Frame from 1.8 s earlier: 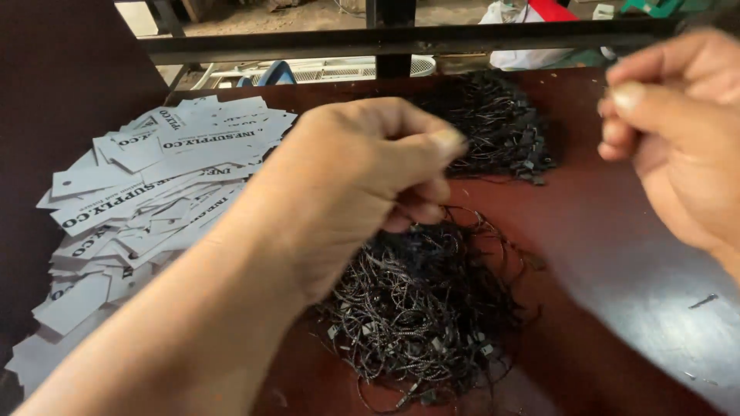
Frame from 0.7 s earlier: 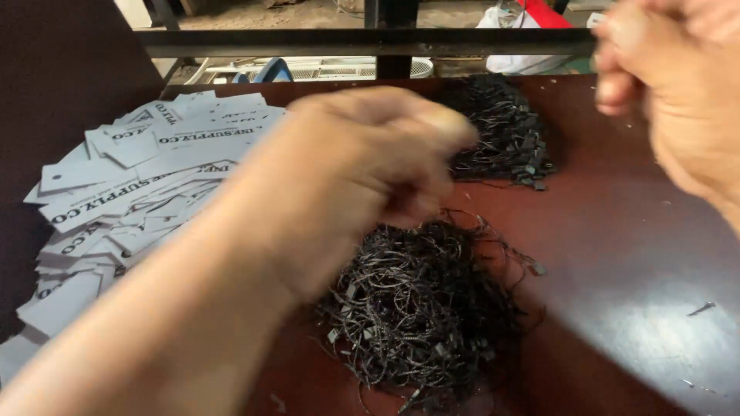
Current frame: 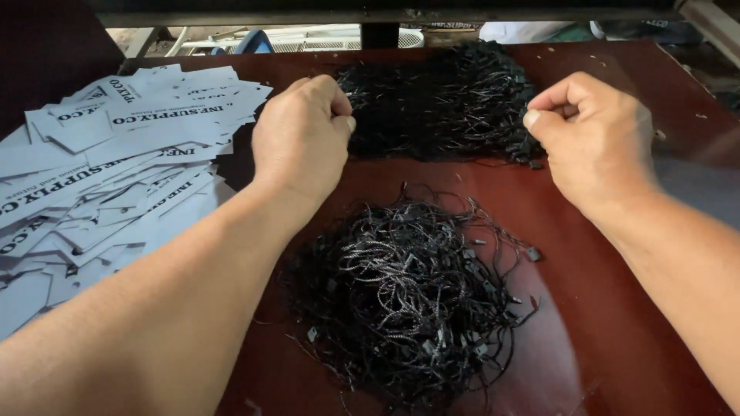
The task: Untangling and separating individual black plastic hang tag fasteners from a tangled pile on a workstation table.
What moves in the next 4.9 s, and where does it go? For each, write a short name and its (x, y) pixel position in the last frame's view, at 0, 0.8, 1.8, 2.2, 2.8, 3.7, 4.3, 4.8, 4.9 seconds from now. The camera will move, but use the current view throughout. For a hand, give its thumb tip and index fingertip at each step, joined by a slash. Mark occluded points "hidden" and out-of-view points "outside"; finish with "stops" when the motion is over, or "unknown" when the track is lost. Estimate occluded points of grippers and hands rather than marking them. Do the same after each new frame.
black hang tag fastener: hidden (489, 224) (511, 235) (495, 192) (541, 179) (551, 144) (539, 112) (445, 114) (443, 114)
left hand: (342, 122)/(343, 120) (400, 203)/(378, 223) (396, 201)/(374, 220) (468, 201)/(445, 116) (366, 179)/(369, 217) (420, 201)/(423, 232) (486, 155)/(490, 173) (337, 121)/(340, 140) (340, 119)/(348, 132)
right hand: (535, 116)/(531, 119) (504, 238)/(505, 247) (535, 221)/(529, 210) (537, 182)/(518, 165) (609, 136)/(602, 127) (676, 67)/(680, 57) (583, 89)/(589, 80) (544, 104)/(539, 105) (538, 106)/(532, 102)

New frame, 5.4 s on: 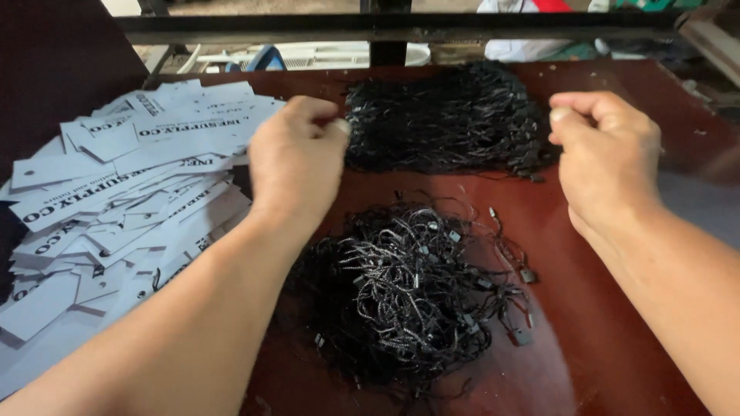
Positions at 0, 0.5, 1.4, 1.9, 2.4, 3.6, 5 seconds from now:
black hang tag fastener: hidden hidden hidden hidden (458, 242) (476, 219) (480, 208)
left hand: (339, 125)/(337, 114) (408, 211)/(395, 228) (374, 208)/(387, 223) (378, 208)/(390, 223) (377, 207)/(388, 222) (373, 210)/(387, 225) (396, 208)/(392, 227)
right hand: (561, 114)/(550, 100) (493, 248)/(489, 252) (484, 288)/(492, 287) (464, 232)/(453, 225) (468, 242)/(474, 245) (502, 213)/(490, 206) (514, 203)/(505, 193)

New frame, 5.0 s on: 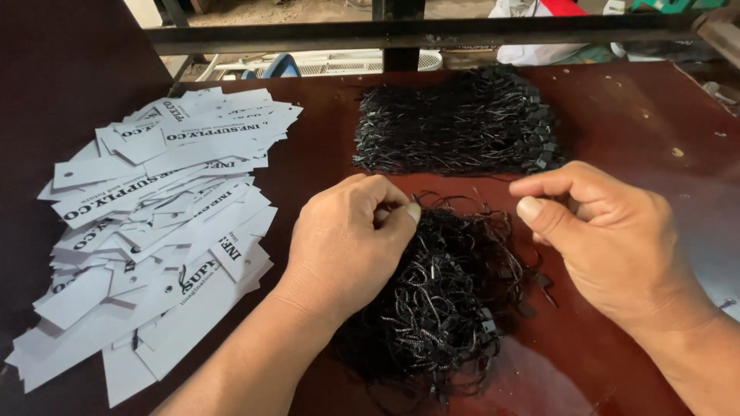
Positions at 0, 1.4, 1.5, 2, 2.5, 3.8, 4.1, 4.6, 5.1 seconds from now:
black hang tag fastener: (491, 209) (484, 139) (471, 132) (462, 127) hidden hidden hidden hidden hidden
black hang tag fastener: hidden hidden hidden hidden hidden (507, 244) (455, 195) (442, 203) (485, 202)
left hand: (409, 209)/(404, 228) (380, 144)/(374, 168) (366, 137)/(363, 154) (361, 135)/(355, 124) (408, 199)/(397, 218) (359, 190)/(353, 203) (419, 190)/(434, 187) (430, 203)/(438, 199) (468, 223)/(479, 209)
right hand: (525, 205)/(516, 195) (585, 130)/(589, 134) (574, 121)/(575, 128) (568, 122)/(561, 108) (558, 197)/(543, 190) (523, 246)/(524, 246) (473, 196)/(463, 182) (450, 223)/(448, 214) (494, 198)/(491, 190)

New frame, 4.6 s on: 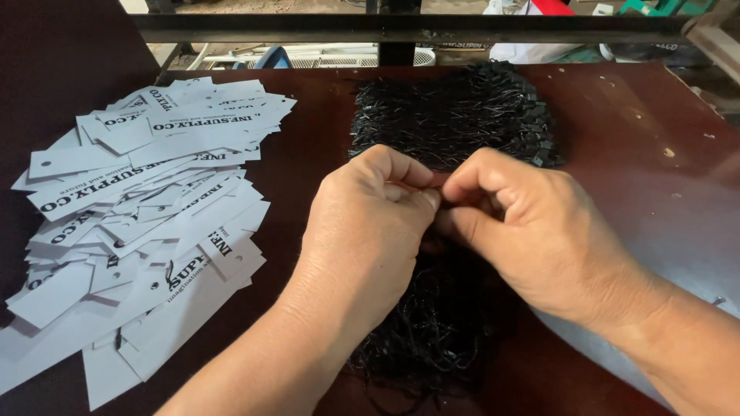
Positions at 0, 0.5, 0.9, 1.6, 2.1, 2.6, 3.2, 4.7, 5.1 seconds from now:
black hang tag fastener: (442, 199) (486, 198) (479, 186) (463, 174) (478, 179) (512, 183) (513, 166) (464, 128) (455, 124)
left hand: (430, 198)/(438, 194) (470, 219)/(480, 205) (435, 193)/(438, 215) (412, 164)/(415, 202) (412, 184)/(381, 129) (451, 205)/(431, 233) (528, 214)/(511, 196) (366, 127)/(359, 145) (359, 126)/(361, 137)
right hand: (448, 219)/(447, 211) (494, 194)/(492, 186) (532, 189)/(529, 186) (512, 189)/(484, 185) (518, 177)/(495, 172) (580, 154)/(579, 159) (520, 169)/(511, 164) (557, 120)/(562, 124) (545, 118)/(542, 122)

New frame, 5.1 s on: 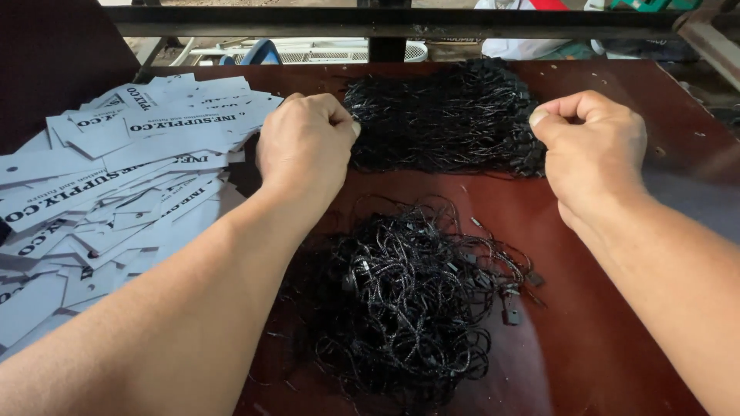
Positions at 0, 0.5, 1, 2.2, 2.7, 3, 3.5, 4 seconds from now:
black hang tag fastener: hidden hidden (483, 243) (508, 239) (511, 230) (503, 225) (500, 209) (487, 219)
left hand: (347, 126)/(350, 137) (411, 177)/(383, 208) (392, 216)/(383, 229) (385, 213)/(387, 232) (381, 208)/(389, 219) (474, 202)/(452, 146) (460, 200)/(451, 244) (453, 204)/(462, 238)
right hand: (538, 118)/(535, 121) (509, 214)/(496, 201) (494, 245)/(502, 255) (527, 234)/(537, 251) (534, 221)/(551, 227) (527, 235)/(495, 216) (532, 201)/(512, 204) (510, 230)/(502, 216)

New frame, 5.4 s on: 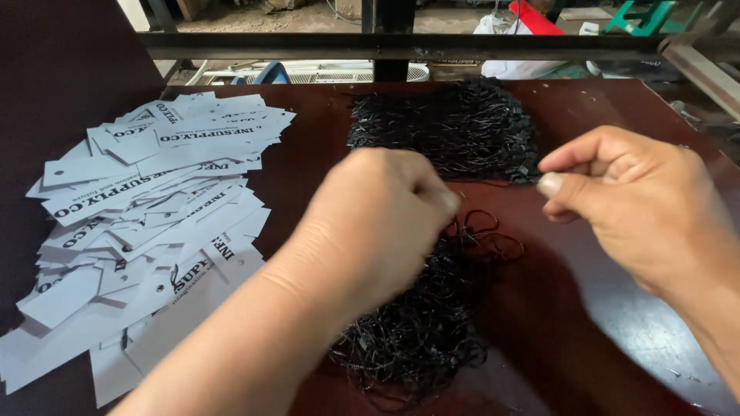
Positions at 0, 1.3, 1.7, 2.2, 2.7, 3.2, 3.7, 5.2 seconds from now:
black hang tag fastener: (499, 190) (447, 132) hidden hidden hidden hidden hidden hidden
black hang tag fastener: hidden hidden hidden (488, 250) (494, 259) (502, 235) (489, 219) (445, 130)
left hand: (445, 199)/(450, 223) (352, 133)/(359, 133) (427, 222)/(407, 232) (412, 213)/(398, 233) (413, 212)/(399, 232) (411, 209)/(402, 230) (407, 198)/(407, 205) (359, 126)/(363, 139)
right hand: (541, 179)/(543, 168) (538, 128)/(535, 122) (478, 248)/(476, 247) (506, 252)/(508, 259) (511, 262)/(519, 272) (542, 230)/(528, 212) (528, 205)/(520, 186) (537, 132)/(532, 132)

